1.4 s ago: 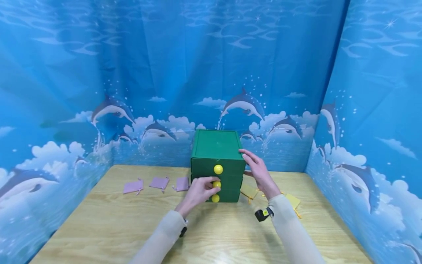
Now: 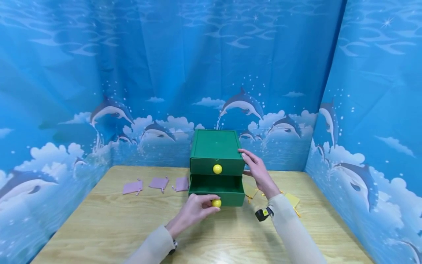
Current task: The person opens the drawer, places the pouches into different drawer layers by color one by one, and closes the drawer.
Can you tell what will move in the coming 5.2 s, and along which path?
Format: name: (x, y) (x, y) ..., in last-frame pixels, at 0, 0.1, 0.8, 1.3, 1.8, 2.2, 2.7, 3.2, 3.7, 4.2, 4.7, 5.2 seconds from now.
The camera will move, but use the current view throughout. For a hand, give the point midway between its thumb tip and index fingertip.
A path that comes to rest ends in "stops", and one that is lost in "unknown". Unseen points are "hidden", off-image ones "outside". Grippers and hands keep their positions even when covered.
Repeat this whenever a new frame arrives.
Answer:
pink drawstring pouch: (181, 184) (181, 184) (181, 184) (181, 184) (181, 184) (181, 184) (181, 184) (183, 183) (183, 189) (181, 194) (180, 196) (178, 179)
left hand: (220, 205) (220, 206) (220, 209) (213, 203) (195, 185) (186, 177) (184, 181) (180, 185) (180, 193) (177, 197) (176, 199) (176, 182)

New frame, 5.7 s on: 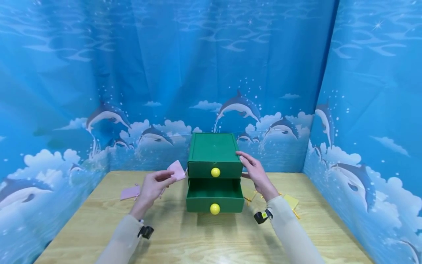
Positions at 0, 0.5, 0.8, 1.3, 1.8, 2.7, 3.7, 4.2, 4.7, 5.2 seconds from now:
pink drawstring pouch: (176, 171) (182, 168) (195, 177) (212, 184) (221, 185) (226, 190) (228, 195) stops
left hand: (175, 175) (178, 173) (191, 183) (209, 191) (218, 193) (224, 195) (221, 184) (204, 178) (187, 179) (172, 181)

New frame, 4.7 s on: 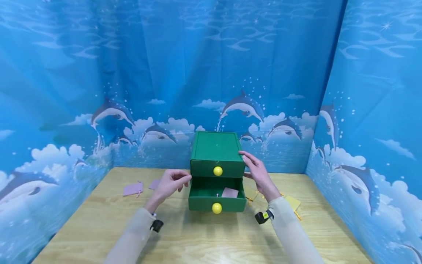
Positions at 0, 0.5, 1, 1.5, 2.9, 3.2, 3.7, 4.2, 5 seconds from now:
pink drawstring pouch: (155, 185) (155, 185) (155, 185) (163, 185) (167, 188) (170, 183) (172, 183) (178, 181) (198, 186)
left hand: (189, 177) (174, 179) (163, 182) (165, 185) (169, 186) (173, 180) (177, 180) (181, 178) (201, 183)

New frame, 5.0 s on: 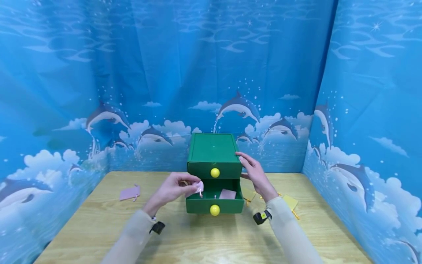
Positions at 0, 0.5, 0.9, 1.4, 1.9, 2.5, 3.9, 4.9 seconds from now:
pink drawstring pouch: (195, 188) (209, 192) (214, 192) (216, 193) stops
left hand: (198, 185) (211, 190) (216, 190) (218, 191) (219, 191) (218, 193) (202, 182) (178, 183)

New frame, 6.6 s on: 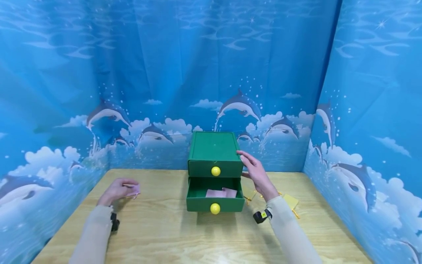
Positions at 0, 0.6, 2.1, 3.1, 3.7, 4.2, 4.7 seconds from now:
pink drawstring pouch: (133, 190) (134, 191) (154, 192) (172, 185) (186, 188) (196, 185) (207, 190)
left hand: (134, 188) (137, 192) (159, 189) (175, 181) (189, 186) (198, 183) (208, 188)

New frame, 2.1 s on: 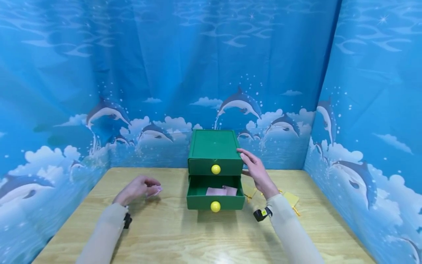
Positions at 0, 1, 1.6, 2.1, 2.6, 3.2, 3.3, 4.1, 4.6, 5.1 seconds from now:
pink drawstring pouch: (154, 191) (172, 184) (186, 186) (196, 183) (207, 188) (204, 190) stops
left hand: (159, 187) (175, 180) (189, 184) (198, 181) (208, 187) (205, 187) (205, 186) (203, 184) (206, 185) (213, 202)

